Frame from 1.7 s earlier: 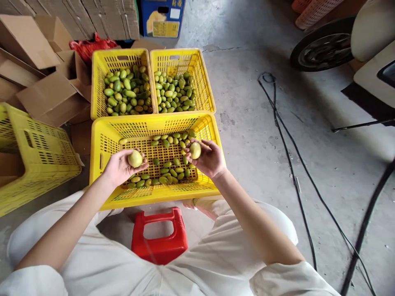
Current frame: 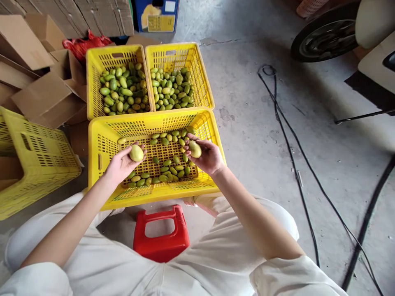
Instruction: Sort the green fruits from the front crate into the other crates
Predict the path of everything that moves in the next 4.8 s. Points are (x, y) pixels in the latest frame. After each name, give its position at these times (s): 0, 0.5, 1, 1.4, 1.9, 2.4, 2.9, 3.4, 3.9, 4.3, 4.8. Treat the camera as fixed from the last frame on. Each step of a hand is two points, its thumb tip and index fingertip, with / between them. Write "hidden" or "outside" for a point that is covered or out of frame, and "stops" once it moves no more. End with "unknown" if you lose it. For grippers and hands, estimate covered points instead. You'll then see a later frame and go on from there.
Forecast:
pale yellow-green mango: (136, 153) (128, 166) (127, 166) (133, 172) hidden hidden hidden hidden hidden hidden hidden
light green mango: (195, 149) (193, 163) (177, 81) hidden hidden hidden hidden hidden hidden hidden hidden
small dark green mango: hidden hidden hidden hidden hidden hidden hidden hidden (146, 174) (140, 186) (144, 186)
left hand: (132, 148)/(135, 144) (130, 152)/(133, 157) (127, 156)/(130, 157) (133, 164)/(133, 164) unknown
right hand: (194, 141)/(191, 134) (184, 151)/(183, 157) (203, 81)/(191, 83) (168, 180)/(169, 174) (170, 179)/(172, 180) (182, 171)/(181, 167) (167, 148)/(161, 143) (173, 169)/(169, 165) unknown

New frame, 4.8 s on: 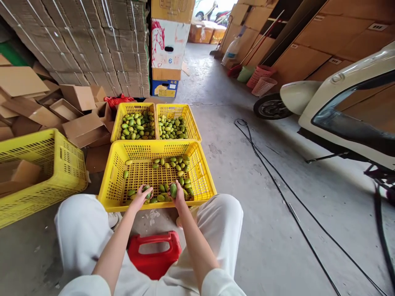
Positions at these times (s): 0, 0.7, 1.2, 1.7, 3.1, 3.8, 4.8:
left hand: (152, 187)/(149, 187) (149, 186)/(147, 185) (150, 185)/(148, 186) (146, 183)/(147, 185) (143, 184)/(143, 182) (142, 181)/(145, 182) (149, 184)/(149, 182)

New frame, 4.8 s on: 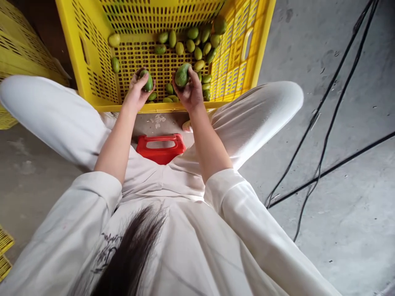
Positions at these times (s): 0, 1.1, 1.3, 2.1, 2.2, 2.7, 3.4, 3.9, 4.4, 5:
plump green mango: (182, 75) (183, 81) (180, 78) (180, 76) (181, 77) (183, 77) (184, 78) (186, 83) (181, 77) (181, 77)
left hand: (148, 74)/(146, 70) (146, 64)/(151, 70) (144, 66)/(149, 64) (146, 72)/(149, 68) (150, 75)/(151, 72) (140, 64)/(148, 72) (141, 66)/(148, 73) (147, 69)/(149, 74) (146, 71)/(144, 74) (137, 70)/(140, 67)
right hand: (194, 61)/(191, 79) (186, 68)/(185, 68) (190, 71)/(183, 63) (186, 72)/(185, 68) (183, 72)/(184, 69) (196, 63)/(187, 66) (196, 61)/(186, 66) (186, 67)/(186, 68) (184, 72)/(186, 66) (187, 72)/(186, 66)

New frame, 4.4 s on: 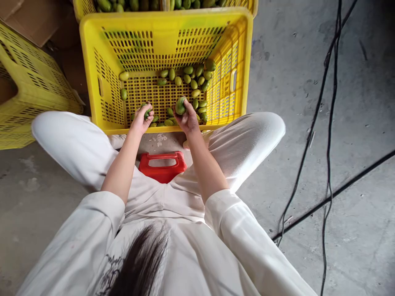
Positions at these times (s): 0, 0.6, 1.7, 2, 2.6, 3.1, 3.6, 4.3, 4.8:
right hand: (183, 102)/(184, 98) (185, 102)/(184, 98) (181, 99)/(181, 97) (190, 97)/(182, 97) (185, 97)/(185, 99) (185, 100)/(184, 100) (186, 99)/(182, 94) (186, 99)/(183, 97) (183, 97)/(181, 98)

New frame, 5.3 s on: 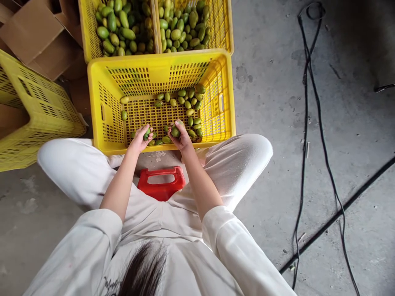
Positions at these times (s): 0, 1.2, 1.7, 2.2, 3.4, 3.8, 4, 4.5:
left hand: (150, 123)/(149, 127) (147, 124)/(151, 125) (151, 125)/(154, 127) (155, 129)/(152, 129) (141, 121)/(145, 124) (149, 123)/(145, 128) (145, 119)/(148, 128) (149, 123)/(145, 128)
right hand: (174, 122)/(177, 122) (177, 120)/(175, 119) (176, 121)/(176, 121) (175, 122)/(175, 123) (181, 120)/(177, 120) (174, 122)/(175, 123) (180, 117)/(179, 122) (176, 122)/(176, 122)

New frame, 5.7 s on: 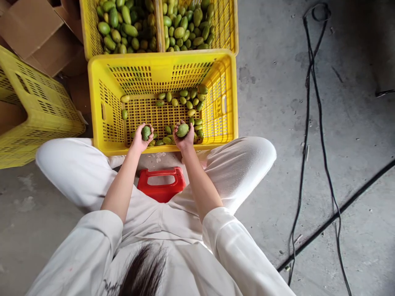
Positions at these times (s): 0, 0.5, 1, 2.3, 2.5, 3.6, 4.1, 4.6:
plump green mango: (182, 130) (174, 131) (172, 128) outside hidden hidden hidden hidden
left hand: (146, 122)/(149, 127) (148, 123)/(148, 127) (143, 124)/(147, 125) (160, 132)/(161, 139) (159, 131)/(160, 139) (163, 114)/(160, 113) (165, 111)/(166, 105) (169, 135)/(166, 134)
right hand: (187, 121)/(183, 122) (169, 124)/(172, 123) (176, 121)/(171, 119) (175, 49)/(164, 52) unknown

